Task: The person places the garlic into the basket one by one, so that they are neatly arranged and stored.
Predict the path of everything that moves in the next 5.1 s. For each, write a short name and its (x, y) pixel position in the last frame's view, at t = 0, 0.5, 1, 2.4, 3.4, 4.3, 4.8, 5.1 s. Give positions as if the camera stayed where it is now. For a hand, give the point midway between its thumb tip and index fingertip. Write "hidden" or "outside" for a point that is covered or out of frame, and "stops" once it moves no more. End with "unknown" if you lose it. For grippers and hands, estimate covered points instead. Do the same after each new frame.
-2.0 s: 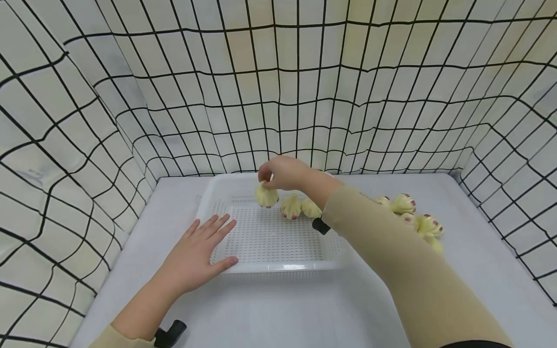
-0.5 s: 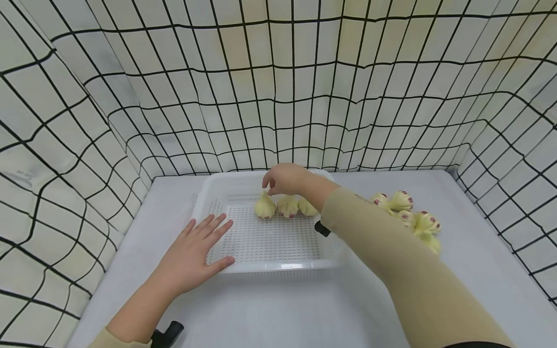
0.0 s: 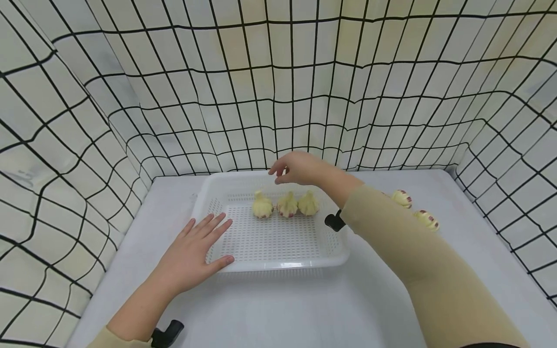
pale yellow garlic bulb: (376, 203) (376, 203) (376, 203) (376, 203) (372, 202) (368, 210) (362, 236) (363, 239)
right hand: (263, 180) (295, 177) (339, 190) (365, 201) (359, 200) (352, 209) (346, 231) (347, 233)

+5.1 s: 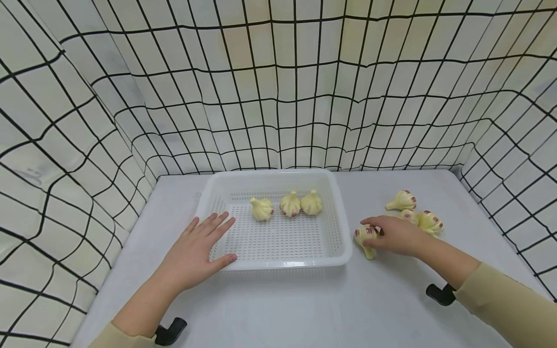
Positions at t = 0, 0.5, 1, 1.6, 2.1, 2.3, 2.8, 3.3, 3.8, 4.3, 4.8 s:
right hand: (351, 233) (351, 235) (353, 241) (356, 235) (361, 234) (364, 235) (367, 236) (369, 229) (366, 222) (356, 218) (356, 219)

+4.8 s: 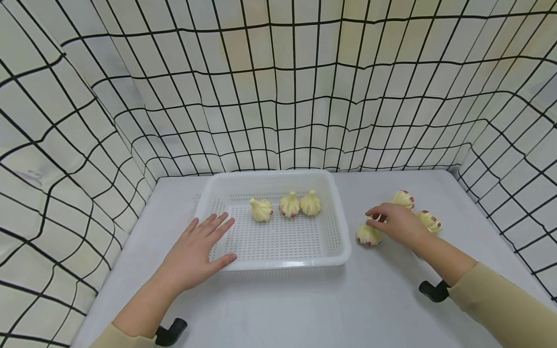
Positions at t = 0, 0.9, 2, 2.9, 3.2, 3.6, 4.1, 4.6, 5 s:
pale yellow garlic bulb: (369, 234) (373, 219) (306, 170) (249, 189) (243, 197) (239, 208) (247, 211) stops
right hand: (355, 219) (364, 207) (300, 158) (236, 178) (229, 187) (224, 199) (235, 202) (237, 198) (237, 197)

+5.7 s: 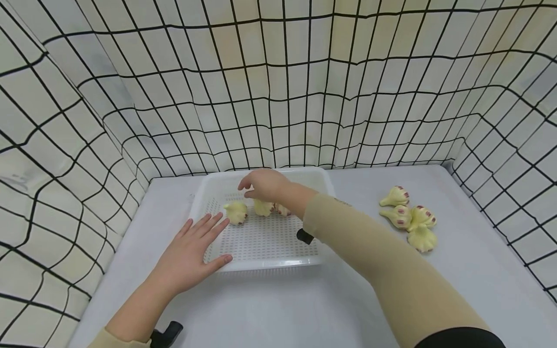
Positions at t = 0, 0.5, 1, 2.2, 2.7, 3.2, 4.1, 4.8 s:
pale yellow garlic bulb: (421, 239) (421, 239) (421, 239) (421, 239) (421, 239) (419, 239) (402, 218) (342, 197)
right hand: (233, 193) (245, 182) (285, 179) (395, 214) (409, 227) (407, 230) (398, 210) (340, 187)

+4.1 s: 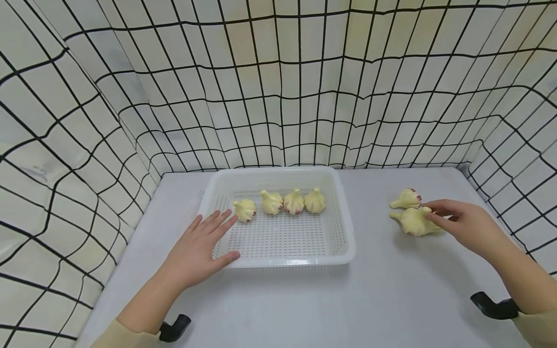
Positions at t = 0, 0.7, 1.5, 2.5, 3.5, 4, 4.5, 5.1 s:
pale yellow garlic bulb: (415, 221) (353, 197) (320, 208) (316, 222) (312, 226) stops
right hand: (410, 213) (351, 187) (312, 196) (306, 210) (311, 199) (332, 191) (378, 201) (396, 216)

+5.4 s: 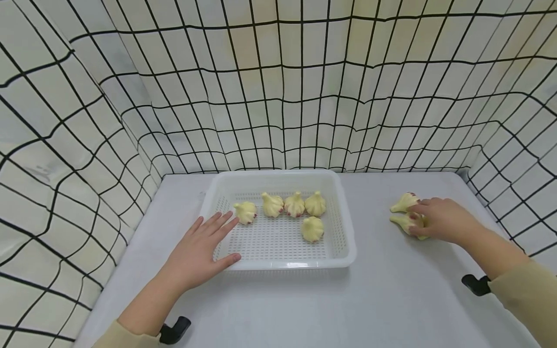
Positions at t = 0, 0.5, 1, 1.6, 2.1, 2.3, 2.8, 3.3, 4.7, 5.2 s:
pale yellow garlic bulb: (408, 223) (406, 224) (389, 227) (384, 234) (382, 234) (382, 234) (382, 234) (382, 236) (315, 197) (295, 206)
right hand: (397, 224) (395, 224) (378, 227) (375, 234) (378, 226) (377, 224) (367, 225) (371, 225) (311, 185) (286, 197)

